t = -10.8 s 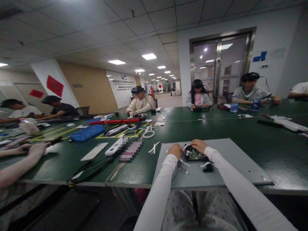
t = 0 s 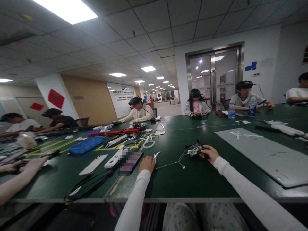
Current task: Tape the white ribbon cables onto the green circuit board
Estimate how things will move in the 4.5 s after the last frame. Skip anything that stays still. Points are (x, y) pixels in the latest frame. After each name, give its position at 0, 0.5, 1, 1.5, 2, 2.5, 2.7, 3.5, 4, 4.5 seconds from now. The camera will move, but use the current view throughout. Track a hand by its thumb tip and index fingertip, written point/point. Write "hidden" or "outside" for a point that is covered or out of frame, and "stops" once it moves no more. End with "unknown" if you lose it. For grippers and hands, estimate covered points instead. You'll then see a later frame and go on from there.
left hand: (155, 158)/(154, 159) (155, 158)/(154, 159) (152, 154)/(146, 157) (153, 154)/(146, 157) (152, 155)/(147, 157) (153, 155)/(148, 157) (153, 155)/(149, 157) (181, 151)/(179, 146) (188, 161)/(184, 150) (188, 162)/(182, 148)

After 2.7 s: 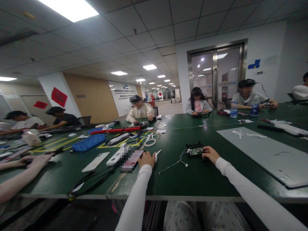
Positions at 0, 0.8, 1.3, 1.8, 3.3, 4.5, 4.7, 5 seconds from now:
green circuit board in black frame: (195, 151) (196, 150) (195, 147) (193, 147) (191, 151) (191, 151) (190, 151) (184, 149)
large gray panel: (267, 152) (267, 152) (267, 152) (267, 152) (267, 152) (260, 152) (254, 153) (242, 155)
left hand: (155, 153)/(150, 155) (182, 150)/(181, 145) (190, 160)/(185, 149) (189, 161)/(184, 147) (188, 161)/(183, 149) (189, 161)/(183, 149) (188, 159)/(183, 149) (185, 156)/(179, 146)
right hand: (203, 155)/(203, 149) (204, 153)/(204, 147) (206, 150)/(206, 144) (206, 151)/(204, 144) (219, 150)/(221, 144) (226, 151)/(231, 148) (222, 154)/(226, 149) (217, 162)/(217, 153)

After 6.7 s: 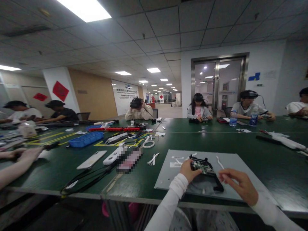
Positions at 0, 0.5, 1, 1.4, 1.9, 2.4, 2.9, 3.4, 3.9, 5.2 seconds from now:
green circuit board in black frame: (202, 167) (209, 166) stops
white tape strip: (220, 162) (220, 163) (194, 150) (189, 150) (171, 150) (171, 153) hidden hidden hidden hidden
white tape strip: (187, 165) (187, 165) (187, 165) (187, 165) (187, 165) (187, 165) (188, 166) (188, 167) (180, 160) hidden
left hand: (201, 172)/(195, 162) (202, 170)/(197, 164) (186, 155)/(186, 154) (187, 158)/(186, 157) (170, 157)/(170, 157) (170, 161)/(172, 159) (179, 160)/(185, 159) (181, 163)/(183, 164) (179, 162)/(182, 161) (184, 160)/(187, 154)
right hand: (225, 179)/(219, 175) (217, 159)/(216, 153) (195, 150)/(194, 147) (192, 155)/(190, 149) (215, 151)/(213, 147) (216, 157)/(215, 154) stops

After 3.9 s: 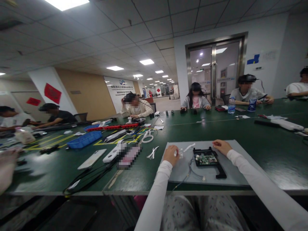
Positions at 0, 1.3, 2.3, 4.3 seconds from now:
large gray panel: (209, 162) (209, 162) (209, 162) (201, 158)
white tape strip: (176, 153) hidden (165, 151) (165, 151)
white tape strip: (189, 147) (189, 147) (174, 137) (170, 151)
left hand: (177, 154)/(179, 153) (181, 151)/(185, 146) (173, 145)/(174, 143) (172, 154)/(172, 145)

